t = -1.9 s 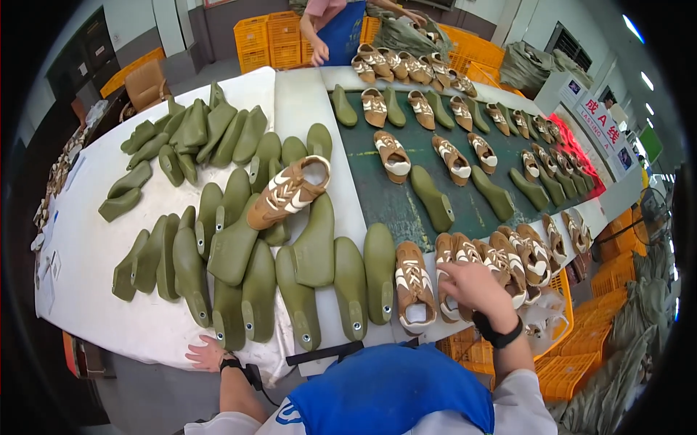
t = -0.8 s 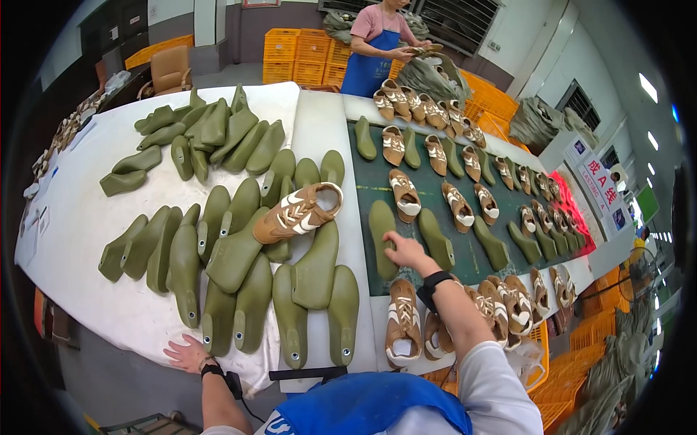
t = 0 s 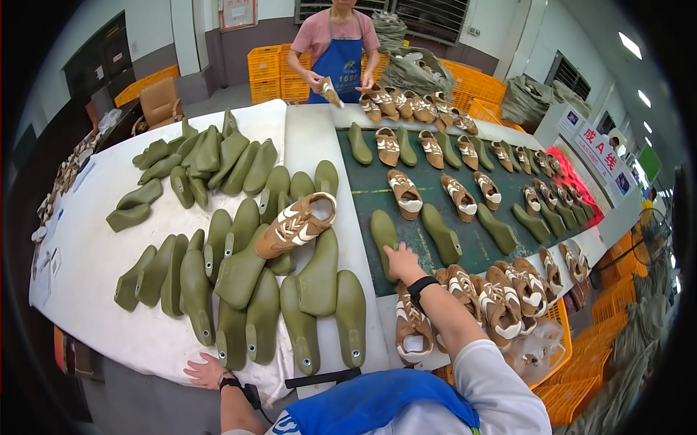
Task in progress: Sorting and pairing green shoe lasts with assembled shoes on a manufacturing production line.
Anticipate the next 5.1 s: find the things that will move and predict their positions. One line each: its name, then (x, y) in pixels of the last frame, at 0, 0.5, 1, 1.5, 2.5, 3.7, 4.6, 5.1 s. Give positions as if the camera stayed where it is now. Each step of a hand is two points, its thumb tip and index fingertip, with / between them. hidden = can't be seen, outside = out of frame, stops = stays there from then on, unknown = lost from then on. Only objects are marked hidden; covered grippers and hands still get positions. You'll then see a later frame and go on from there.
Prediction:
green shoe last: (384, 241) (429, 239) stops
brown and white sneaker: (295, 225) (299, 224) (341, 203) (380, 258) (365, 201) (379, 201) stops
brown and white sneaker: (330, 92) (330, 92) (330, 92) (330, 92) (330, 92) (330, 92) (215, 209) (238, 194)
left hand: (200, 355)/(187, 363) (203, 357)/(190, 365) (202, 357)/(188, 364) (200, 355)/(187, 363) (202, 366)/(188, 363) (202, 360)/(188, 369) (201, 242)/(192, 234) (308, 222)/(310, 214)
right hand: (395, 267)/(387, 250) (337, 224)/(337, 221) (382, 213)/(371, 216) (379, 266)/(377, 257) (372, 217)/(372, 215) (338, 261)/(330, 251) (346, 334)/(344, 320) outside

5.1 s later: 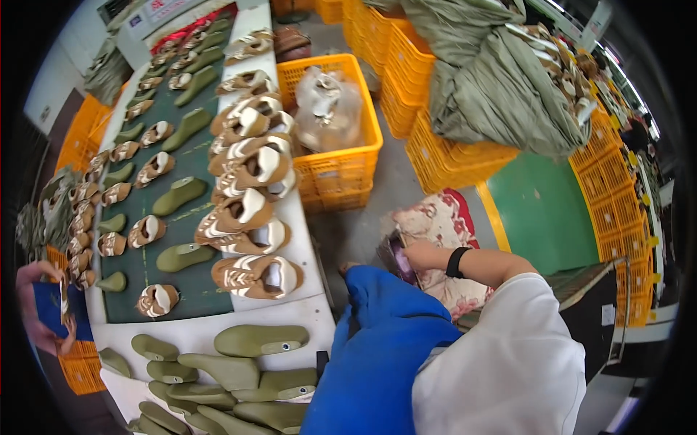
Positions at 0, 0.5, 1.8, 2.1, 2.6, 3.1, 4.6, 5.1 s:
brown and white sneaker: outside (162, 419) (312, 284) (353, 263) (337, 251) (296, 234) (274, 299) (247, 254)
left hand: (190, 371)/(184, 366) outside (343, 327)/(342, 326) (376, 310)/(373, 313) (332, 320)/(312, 322) (242, 352)/(235, 338) (265, 339)/(244, 339) (283, 335)/(262, 355)
right hand: (411, 262)/(411, 261) (412, 252)/(410, 242) (363, 213)/(356, 217) (327, 206)/(335, 214) (316, 204)/(316, 217) (273, 208)/(283, 221) (317, 228)/(297, 231) (271, 238)/(260, 227)

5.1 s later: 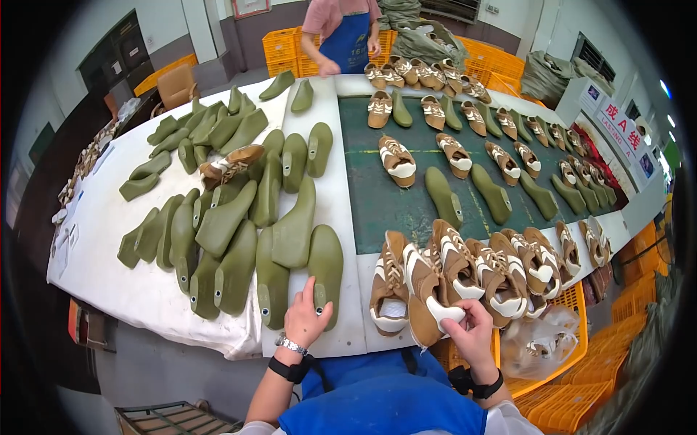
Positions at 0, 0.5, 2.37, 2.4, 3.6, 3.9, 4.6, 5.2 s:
brown and white sneaker: (427, 296) (432, 304) (368, 345) (371, 344) (377, 304) (378, 312) (368, 298) (367, 295)
green shoe last: (325, 272) (360, 206) (379, 202) stops
green shoe last: (294, 226) (294, 226) (291, 226) (296, 226) (334, 276) stops
green shoe last: (224, 221) (224, 221) (224, 221) (224, 221) (224, 221) (229, 222) (259, 283) (259, 283)
left hand: (331, 306)/(312, 279) (368, 219)/(364, 202) (299, 236)/(286, 206) (304, 237)/(289, 206) (254, 251)/(239, 232) (220, 226)/(202, 228) (249, 267)/(238, 255) (240, 176)/(234, 166)
right hand: (440, 323)/(451, 310) (446, 345)/(459, 329) (395, 355)/(394, 345) (398, 358)/(396, 347) (416, 330)/(418, 316) (415, 339)/(416, 325) (403, 329)/(406, 314) (404, 330)/(408, 315)

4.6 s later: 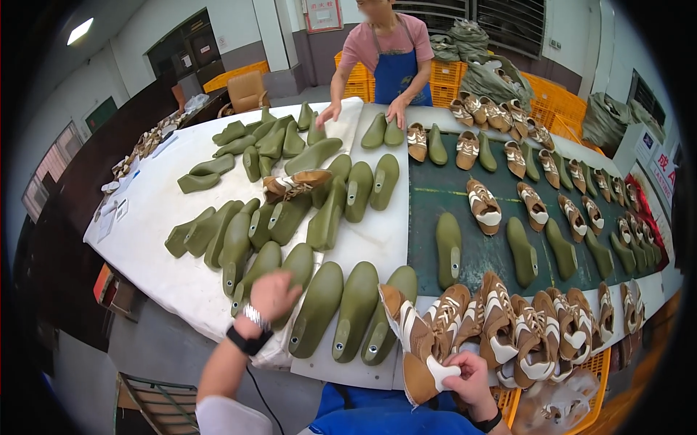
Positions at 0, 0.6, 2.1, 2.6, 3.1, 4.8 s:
brown and white sneaker: (415, 346) (414, 341) (394, 324) (392, 337) (394, 336) (438, 204)
brown and white sneaker: (296, 185) (291, 184) (345, 331) (336, 336) (336, 336) (342, 334)
left hand: (300, 291)/(290, 277) (304, 198)/(300, 187) (377, 395)/(371, 358) outside outside (351, 397)/(357, 372)
right hand: (442, 381)/(448, 367) (442, 382)/(449, 368) (405, 371)/(415, 357) (408, 380)/(418, 363) (408, 383)/(417, 366) (439, 220)/(441, 208)

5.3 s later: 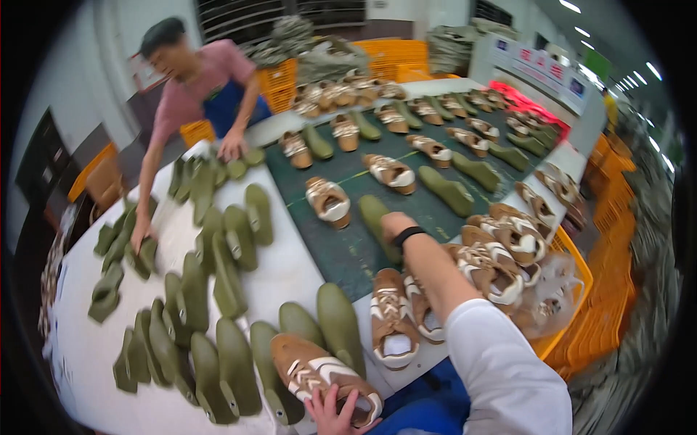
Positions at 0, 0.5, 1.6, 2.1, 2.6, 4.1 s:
brown and white sneaker: (325, 381) (334, 362) (346, 380) (359, 361) (370, 332) (378, 314)
green shoe last: (378, 223) (405, 221) stops
green shoe last: (258, 213) (258, 213) (258, 213) (258, 213) (258, 213) (279, 253)
green shoe last: (240, 237) (240, 237) (240, 237) (240, 237) (240, 237) (248, 253)
left hand: (371, 416)/(355, 393) (364, 409)/(361, 391) (315, 410)/(287, 406) (260, 402)/(234, 391) (374, 390)/(351, 373) (278, 268)/(265, 274)
right hand: (388, 240)/(389, 231) (351, 255)/(345, 244) (391, 395)/(390, 375) (392, 394)/(397, 374) (399, 375)/(405, 356) (423, 364)/(425, 343)

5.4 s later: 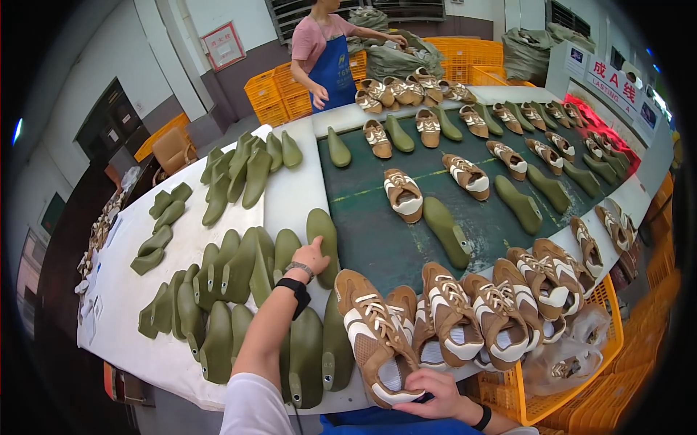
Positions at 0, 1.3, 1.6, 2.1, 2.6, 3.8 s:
brown and white sneaker: (376, 337) (296, 376) (331, 372) (353, 229) (342, 214) (358, 213)
brown and white sneaker: hidden hidden hidden (299, 85) (299, 85) (323, 253)
green shoe last: (322, 246) (348, 279) stops
left hand: (329, 258)/(319, 237) (324, 359)/(309, 342) (319, 370)/(306, 356) unknown
right hand: (396, 407)/(409, 390) (344, 395)/(345, 385) (368, 400)/(378, 381) (362, 237)/(369, 219) (354, 237)/(349, 221) (434, 428)/(423, 411)

